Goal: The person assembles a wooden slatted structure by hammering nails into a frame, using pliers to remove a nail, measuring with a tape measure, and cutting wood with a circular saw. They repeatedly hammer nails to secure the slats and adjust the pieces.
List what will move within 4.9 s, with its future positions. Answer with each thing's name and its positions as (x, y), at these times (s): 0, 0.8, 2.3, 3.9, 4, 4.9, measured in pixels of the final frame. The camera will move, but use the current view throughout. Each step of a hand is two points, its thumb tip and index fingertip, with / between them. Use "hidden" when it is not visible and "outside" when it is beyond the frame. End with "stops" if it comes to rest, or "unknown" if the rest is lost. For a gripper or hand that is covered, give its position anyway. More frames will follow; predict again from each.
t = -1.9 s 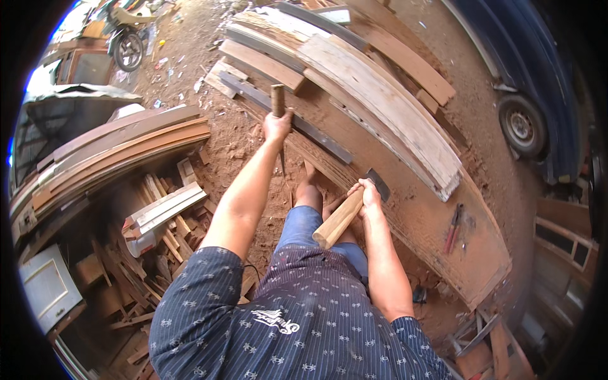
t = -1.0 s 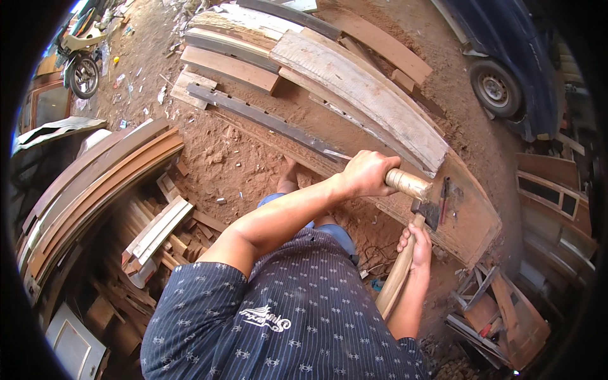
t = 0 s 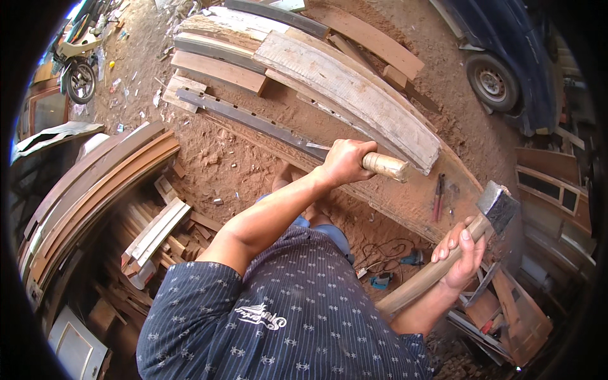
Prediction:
wooden-handled chisel: (367, 161) (355, 156) (247, 94) (260, 104) (261, 106) (255, 101)
wooden-handled hatchet: (454, 255) (455, 247) (407, 193) (250, 4) (245, 1) (248, 70)
left hand: (376, 167)/(369, 156) (365, 163)/(359, 152) (256, 71)/(257, 89) (277, 95)/(275, 106) (278, 96)/(276, 108) (267, 92)/(267, 100)
right hand: (469, 230)/(468, 215) (455, 225)/(460, 220) (395, 173)/(398, 167) (195, 19)/outside (195, 26)/(201, 2) (240, 86)/(244, 66)

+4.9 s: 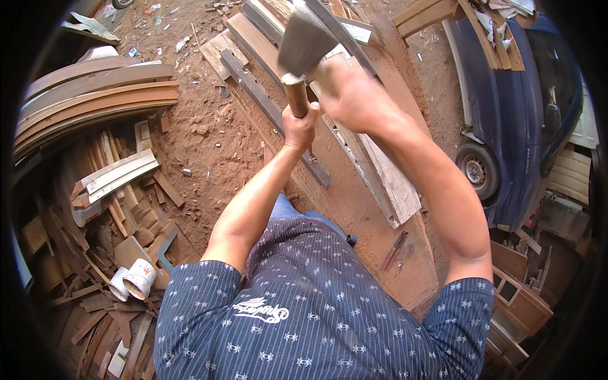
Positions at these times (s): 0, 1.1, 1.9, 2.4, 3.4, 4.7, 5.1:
wooden-handled chisel: (299, 104) (313, 191) (256, 115) (257, 117) (257, 120) (303, 149) (307, 148)
wooden-handled hatchet: (334, 84) (368, 257) (297, 192) (298, 196) (324, 212) (357, 220) (358, 217)
left hand: (316, 103)/(310, 109) (321, 193)/(321, 187) (278, 111)/(266, 113) (279, 114)/(267, 114) (275, 115)/(265, 116) (304, 152)/(310, 146) (309, 155)/(309, 149)
right hand: (322, 92)/(330, 76) (355, 252)/(360, 247) (290, 165)/(302, 162) (287, 171)/(298, 173) (317, 181)/(319, 187) (351, 214)/(361, 211) (380, 252)/(394, 250)

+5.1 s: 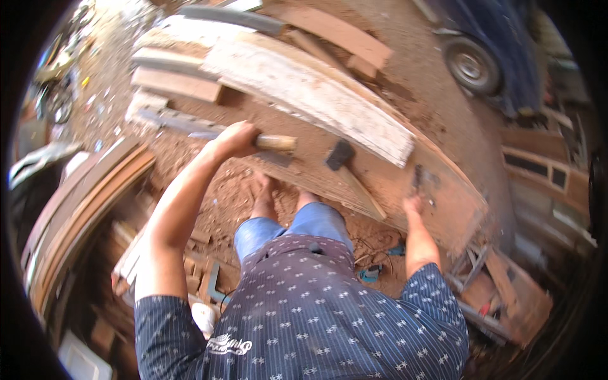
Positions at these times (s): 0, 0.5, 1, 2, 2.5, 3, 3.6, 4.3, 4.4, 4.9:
wooden-handled chisel: (255, 141) (307, 169) (297, 130) stops
red-handled pliers: (416, 183) (424, 181) (381, 228) (239, 135) (235, 136) (239, 141) (265, 161) (256, 180) (252, 197) (236, 249)
dark notched wooden plank: (209, 130) (209, 130) (209, 130) (216, 119) (216, 120) (216, 120) (209, 122) (209, 129) stops
small metal nail: hidden hidden hidden hidden hidden hidden (279, 144) (269, 132) (253, 151) (191, 243)
left hand: (257, 147)/(255, 141) (295, 169)/(299, 163) (229, 131)/(200, 147) (232, 116)/(207, 133) (230, 116)/(206, 133) (231, 115)/(207, 132) (227, 120)/(205, 137) (231, 143)/(239, 141) (230, 166)/(240, 157) (188, 248)/(186, 238)
right hand: (404, 197)/(419, 188) (415, 192)/(416, 194) (399, 234)/(397, 228) (289, 112)/(276, 96) (286, 119)/(272, 99) (282, 124)/(290, 100) (331, 161)/(332, 148) (316, 178)/(321, 166) (309, 183)/(309, 171) (279, 220)/(268, 202)

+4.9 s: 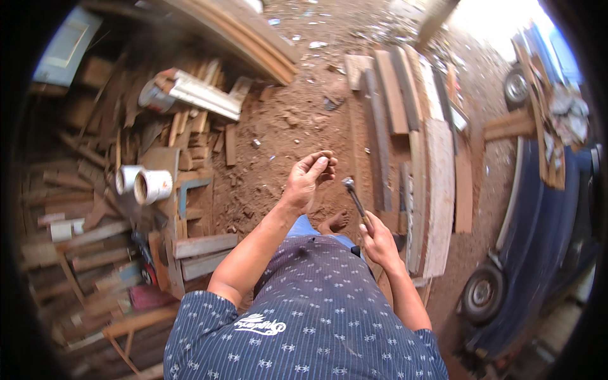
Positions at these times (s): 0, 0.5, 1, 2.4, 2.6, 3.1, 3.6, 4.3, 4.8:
wooden-handled hatchet: (386, 253) (386, 253) (386, 253) hidden hidden hidden hidden (375, 266) (364, 262)
red-handled pliers: (359, 205) (355, 186) (365, 203) hidden hidden hidden hidden hidden (397, 247)
dark notched wooden plank: (378, 138) (378, 138) (378, 138) (393, 164) (396, 163) (396, 163) (394, 163) (376, 169) (373, 176)
left hand: (323, 160)/(329, 155) (169, 188)/(172, 190) (228, 168)/(233, 177) (387, 131)/(376, 148) (391, 131)/(380, 150) (389, 130)/(379, 147) (390, 131)/(381, 147) (384, 175)/(396, 141) (372, 187)/(387, 179)
right hand: (364, 227)/(368, 212) (337, 205)/(340, 202) (350, 211)/(358, 216) (405, 223)/(421, 214) (407, 223)/(425, 215) (409, 220)/(426, 210) (405, 221)/(423, 210) (368, 262)/(381, 263) (376, 258)/(371, 253)

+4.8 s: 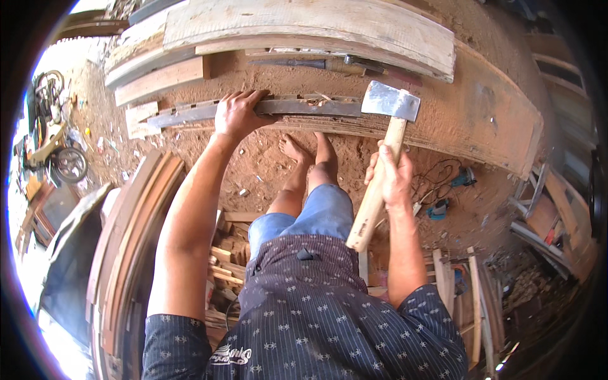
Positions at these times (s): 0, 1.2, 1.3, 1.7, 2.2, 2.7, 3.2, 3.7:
wooden-handled hatchet: (385, 166) (357, 162) (337, 156) (331, 158) (354, 159) (327, 158) (375, 162) (384, 159)
dark notched wooden plank: (266, 106) (257, 103) (260, 100) (254, 99) (255, 100) (255, 102) stops
right hand: (384, 147)/(377, 144) (350, 147)/(345, 147) (332, 138)/(330, 142) (328, 138)/(325, 139) (340, 156)/(349, 149) (320, 169)/(316, 133) (367, 163)/(372, 138) (379, 142)/(380, 130)

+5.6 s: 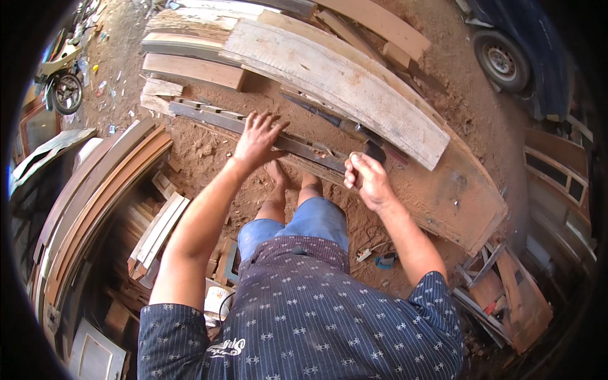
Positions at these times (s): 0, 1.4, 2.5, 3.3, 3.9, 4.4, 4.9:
dark notched wooden plank: (261, 136) (181, 197) (262, 100) (265, 129) (312, 170) (314, 177) (307, 179)
left hand: (287, 151)/(288, 123) (200, 287)/(202, 285) (210, 251)/(218, 244) (299, 203)/(305, 196) (349, 199)/(329, 183) (350, 203)/(329, 189) (350, 205)/(325, 196)
right hand: (355, 155)/(351, 160) (207, 216)/(209, 211) (336, 143)/(346, 107) (329, 172)/(323, 122) (384, 201)/(352, 201) (383, 207)/(348, 204) (367, 207)/(370, 201)

